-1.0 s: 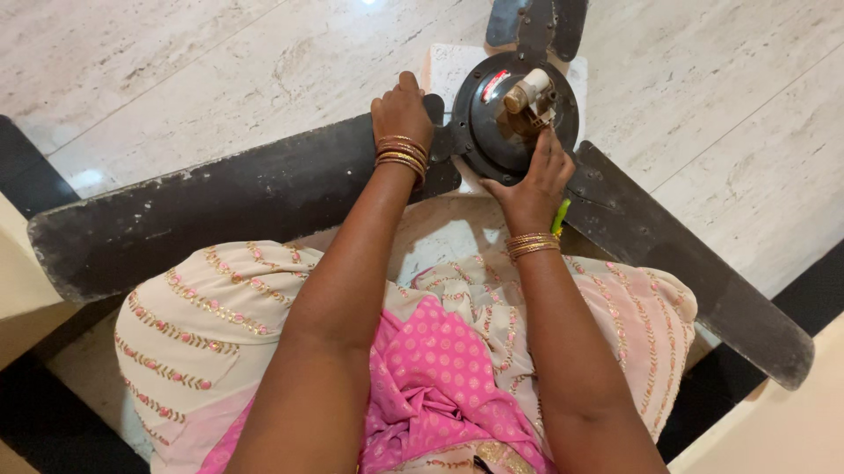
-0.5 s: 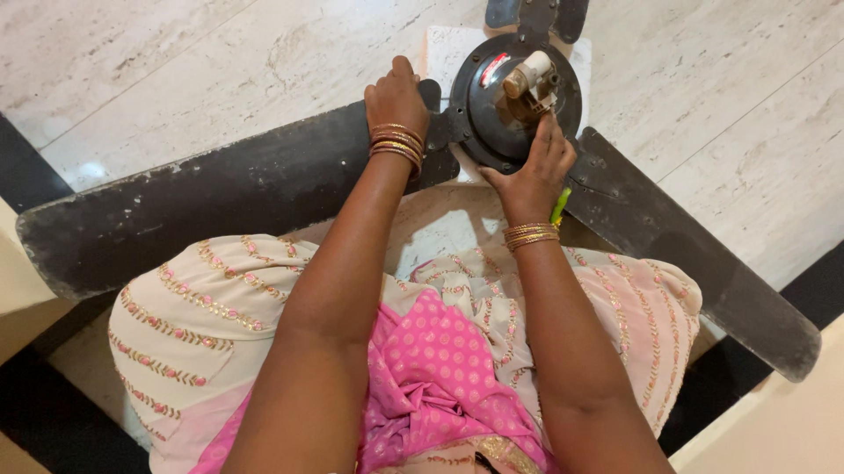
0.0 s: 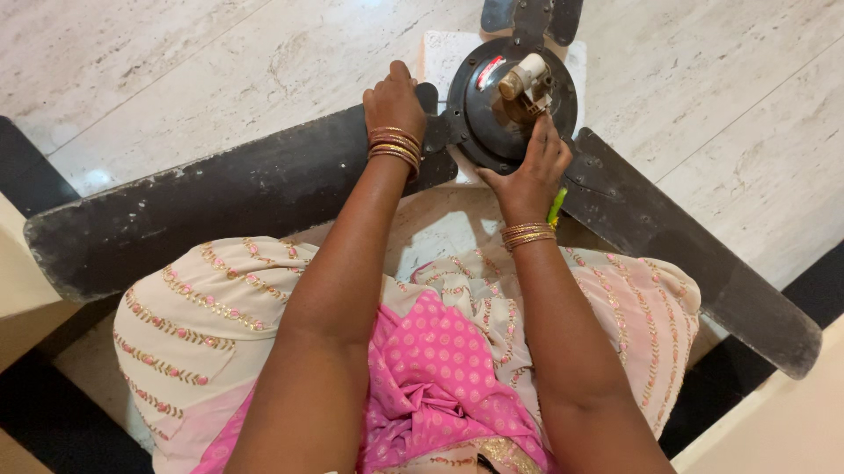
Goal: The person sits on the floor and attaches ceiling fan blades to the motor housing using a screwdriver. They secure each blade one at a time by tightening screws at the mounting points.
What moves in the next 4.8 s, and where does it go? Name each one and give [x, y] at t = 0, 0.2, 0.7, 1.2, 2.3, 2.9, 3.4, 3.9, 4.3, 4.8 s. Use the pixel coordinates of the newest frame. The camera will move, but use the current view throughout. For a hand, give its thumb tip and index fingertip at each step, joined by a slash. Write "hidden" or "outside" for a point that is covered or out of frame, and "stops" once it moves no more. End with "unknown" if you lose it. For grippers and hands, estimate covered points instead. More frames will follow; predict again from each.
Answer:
green-handled screwdriver: hidden hidden hidden hidden [578, 92] [519, 103] [521, 105] [523, 102] [516, 105] [516, 103]
left hand: [411, 81]/[406, 83] [411, 80]/[407, 84] [423, 83]/[418, 86] [473, 120]/[467, 112] [468, 118]/[467, 110] [461, 123]/[461, 119] [461, 124]/[459, 119] stops
right hand: [477, 177]/[548, 115] [478, 178]/[547, 117] [482, 172]/[546, 115] [487, 175]/[549, 118] [579, 84]/[598, 63] [515, 100]/[520, 71] [518, 101]/[527, 75] [521, 99]/[530, 72] [513, 102]/[519, 76] [509, 105]/[515, 78]

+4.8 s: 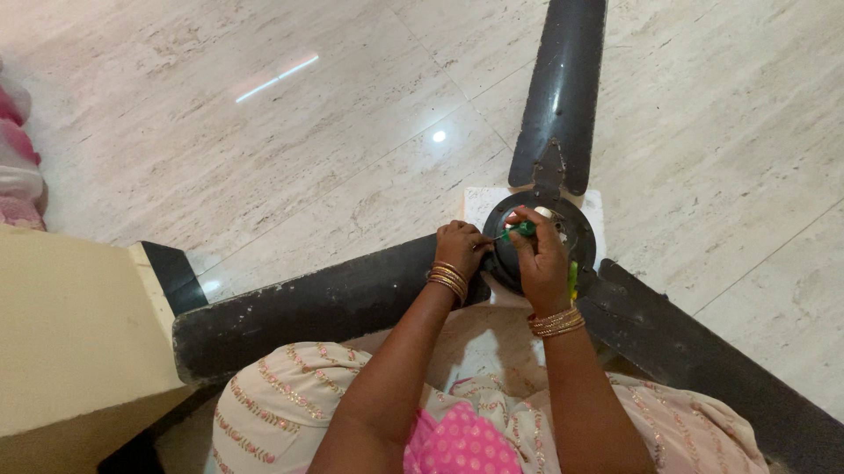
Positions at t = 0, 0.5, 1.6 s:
green-handled screwdriver: [517, 230] [512, 233] [499, 238]
right hand: [511, 232]/[514, 212] [505, 234]/[509, 215] [498, 243]/[498, 217]

